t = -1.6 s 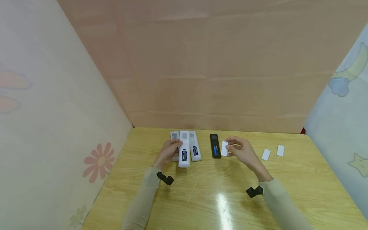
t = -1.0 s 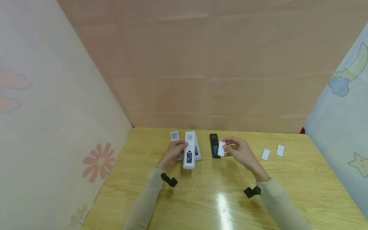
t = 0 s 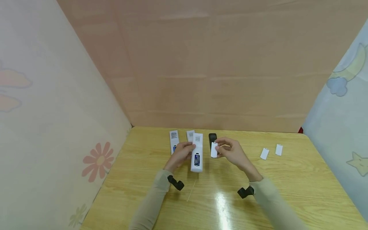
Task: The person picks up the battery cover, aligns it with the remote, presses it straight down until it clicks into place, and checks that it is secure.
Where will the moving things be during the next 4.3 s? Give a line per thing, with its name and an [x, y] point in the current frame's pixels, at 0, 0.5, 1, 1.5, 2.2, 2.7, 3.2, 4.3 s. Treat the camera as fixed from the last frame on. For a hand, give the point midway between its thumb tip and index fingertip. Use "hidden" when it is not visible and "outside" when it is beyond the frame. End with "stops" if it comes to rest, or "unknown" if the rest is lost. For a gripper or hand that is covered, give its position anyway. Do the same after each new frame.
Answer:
white battery cover: [214, 150] [211, 151] [208, 152] [206, 154] [203, 157] [201, 159] stops
right hand: [219, 147] [215, 148] [212, 149] [210, 150] [207, 153] [205, 155] [204, 157] [203, 158]

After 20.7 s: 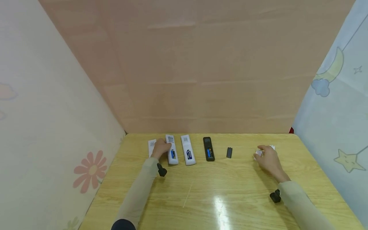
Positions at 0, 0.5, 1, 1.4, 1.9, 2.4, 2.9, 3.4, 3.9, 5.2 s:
white remote control: [172, 149] [172, 149] [171, 149] [171, 149] [173, 149] [174, 150] [175, 150] [177, 150] [181, 151] [191, 153]
white battery cover: [258, 155] [258, 155] [258, 155] [259, 155] [256, 152] [251, 150] [246, 149] [240, 148] [233, 148] [221, 149]
left hand: [168, 147] [171, 145] [172, 147] [171, 147] [173, 146] [174, 146] [175, 145] [177, 145] [181, 144] [192, 148]
right hand: [261, 152] [264, 154] [263, 155] [265, 154] [262, 150] [258, 147] [253, 146] [246, 144] [239, 145] [227, 145]

